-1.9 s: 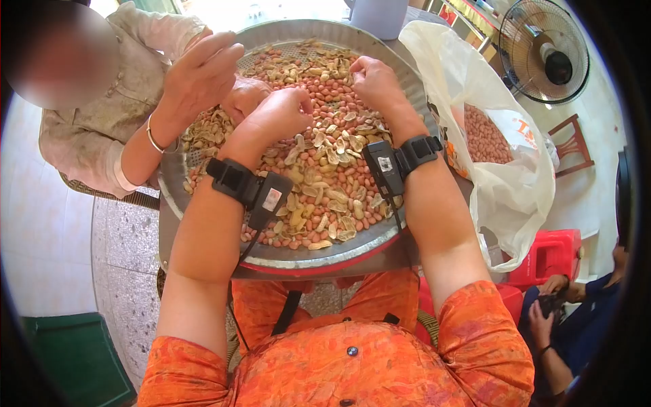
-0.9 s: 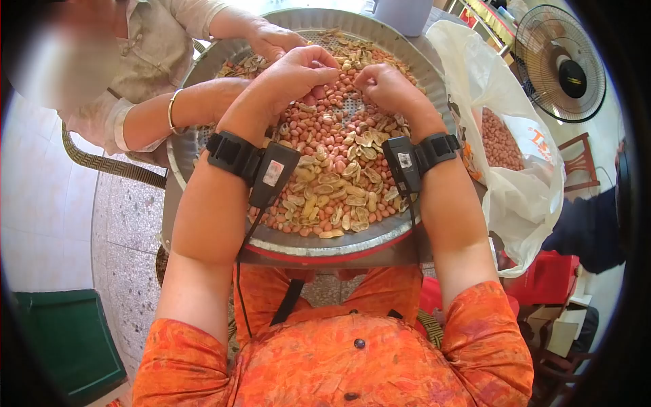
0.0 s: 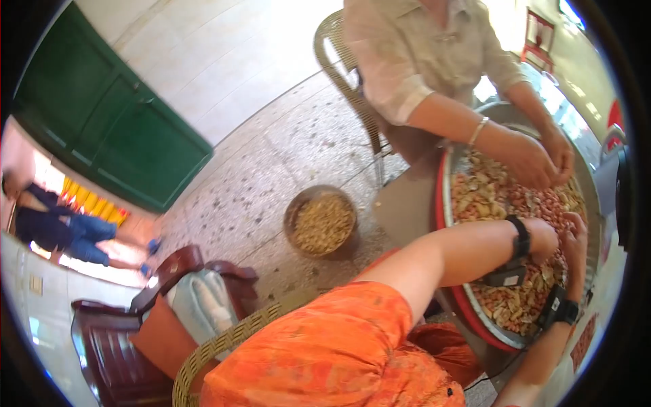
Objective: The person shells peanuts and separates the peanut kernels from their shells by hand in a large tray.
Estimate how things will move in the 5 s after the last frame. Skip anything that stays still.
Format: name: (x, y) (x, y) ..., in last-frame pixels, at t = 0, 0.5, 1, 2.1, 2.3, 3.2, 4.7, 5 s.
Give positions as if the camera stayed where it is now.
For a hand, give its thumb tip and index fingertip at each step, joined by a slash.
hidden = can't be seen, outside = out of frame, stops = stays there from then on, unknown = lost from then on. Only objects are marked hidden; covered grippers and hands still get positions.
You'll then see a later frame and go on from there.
left hand: (536, 257)/(538, 252) (503, 250)/(505, 244) (497, 269)/(496, 265) (548, 237)/(554, 224) (545, 228)/(546, 222) (574, 197)/(576, 196) (548, 248)/(553, 244) (548, 247)/(553, 243)
right hand: (568, 230)/(565, 216) (561, 216)/(559, 213) (563, 214)/(564, 212) (564, 228)/(569, 220) (559, 238)/(562, 226) (584, 217)/(585, 208) (585, 214)/(580, 224) (583, 214)/(579, 223)

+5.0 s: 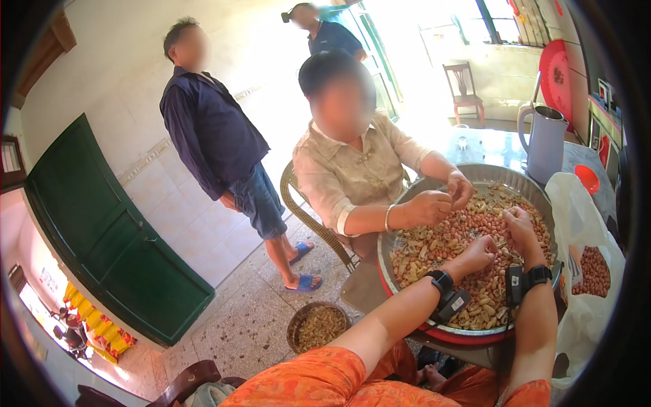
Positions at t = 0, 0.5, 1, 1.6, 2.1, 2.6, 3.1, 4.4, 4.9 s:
left hand: (492, 253)/(495, 247) (493, 252)/(496, 248) (491, 252)/(496, 251) (491, 252)/(496, 251) (490, 252)/(496, 252) (491, 254)/(496, 252) (497, 292)/(501, 284) (483, 239)/(486, 235) (479, 269)/(485, 264)
right hand: (504, 207)/(506, 216) (501, 207)/(505, 218) (508, 213)/(504, 214) (506, 223)/(501, 216) (507, 222)/(501, 214) (511, 209)/(506, 207) (508, 207)/(505, 211) (491, 229)/(490, 229) (498, 231)/(492, 226)

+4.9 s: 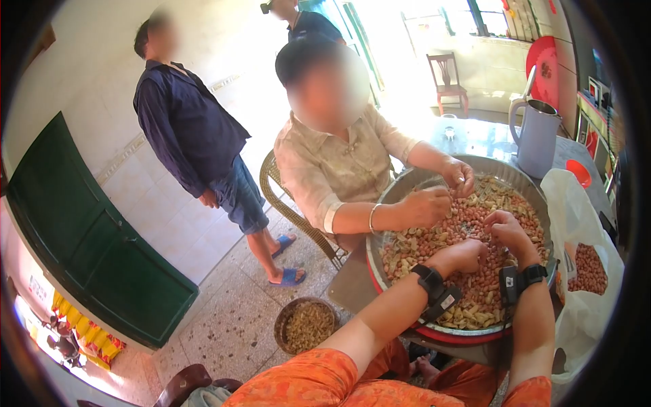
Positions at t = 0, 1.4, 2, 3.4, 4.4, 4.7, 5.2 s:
left hand: (474, 266)/(479, 260) (472, 237)/(473, 233) (465, 251)/(467, 235) (476, 224)/(476, 220) (485, 269)/(488, 256) (481, 268)/(485, 263) (480, 267)/(484, 263)
right hand: (493, 227)/(487, 221) (489, 221)/(487, 217) (473, 263)/(477, 239) (478, 215)/(478, 227) (497, 220)/(489, 218) stops

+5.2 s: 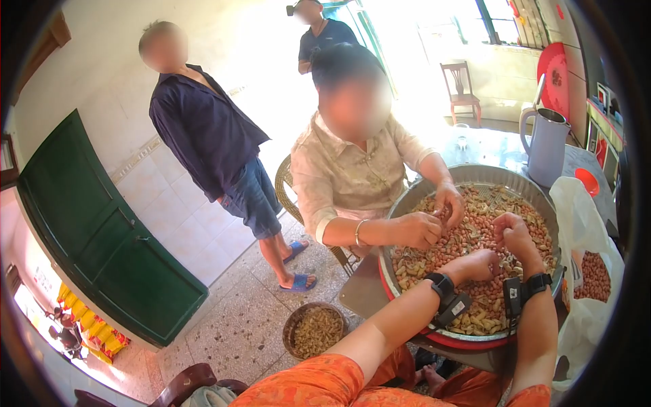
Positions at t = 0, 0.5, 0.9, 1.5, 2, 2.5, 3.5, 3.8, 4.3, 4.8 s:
left hand: (489, 274)/(493, 271) (485, 272)/(493, 271) (485, 270)/(494, 271) (486, 270)/(493, 270) (487, 270)/(494, 270) (491, 268)/(495, 267) (469, 213)/(468, 210) (466, 243)/(464, 230) (464, 236)/(469, 231) (466, 240)/(472, 234)
right hand: (506, 230)/(496, 222) (505, 232)/(495, 224) (504, 231)/(494, 225) (504, 229)/(494, 221) (503, 230)/(495, 225) (503, 230)/(495, 225) (496, 232)/(499, 225) (486, 263)/(492, 238) (505, 226)/(504, 223) (511, 222)/(510, 218)

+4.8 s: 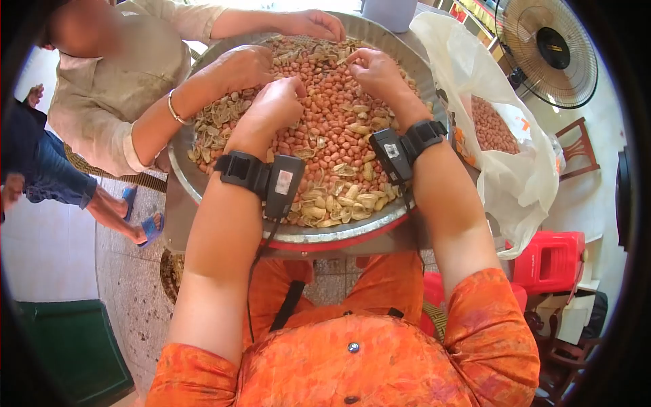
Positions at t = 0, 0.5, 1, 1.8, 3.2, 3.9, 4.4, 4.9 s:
handful of peanut kernels: hidden hidden (339, 92) (353, 73) (365, 64) (341, 88) (358, 73) (348, 75)
left hand: (291, 101)/(298, 91) (332, 131)/(337, 120) (328, 78)/(328, 67) (341, 135)/(344, 127) (326, 115)/(328, 112) (332, 69)/(332, 64) (314, 101)/(309, 90) (309, 121)/(307, 115)
right hand: (354, 66)/(350, 62) (354, 66)/(344, 66) (333, 50)/(321, 87) (346, 47)/(342, 59) (363, 44)/(350, 44) (341, 44)/(312, 77) (347, 47)/(340, 55) (338, 56)/(336, 63)

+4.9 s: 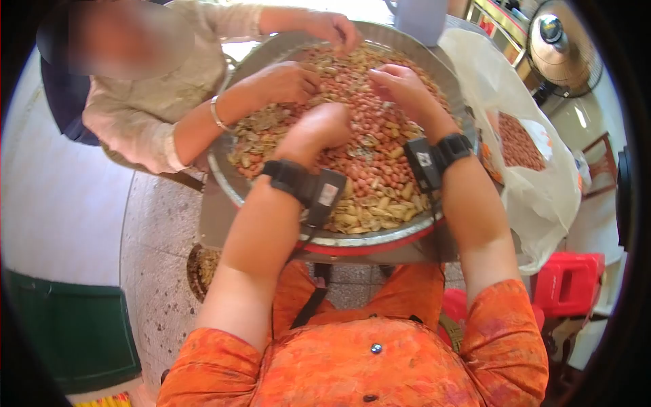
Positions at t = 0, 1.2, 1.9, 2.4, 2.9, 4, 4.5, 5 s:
left hand: (344, 132)/(342, 126) (373, 138)/(377, 124) (376, 139)/(378, 124) (373, 137)/(379, 125) (378, 138)/(376, 129) (376, 133)/(376, 126) (380, 126)/(375, 121) (378, 129)/(381, 129)
right hand: (372, 70)/(370, 77) (367, 81)/(367, 84) (366, 83)/(367, 87) (368, 84)/(369, 89) (368, 83)/(369, 86) (358, 92)/(359, 90) (354, 95)/(354, 93) (348, 102)/(351, 102)

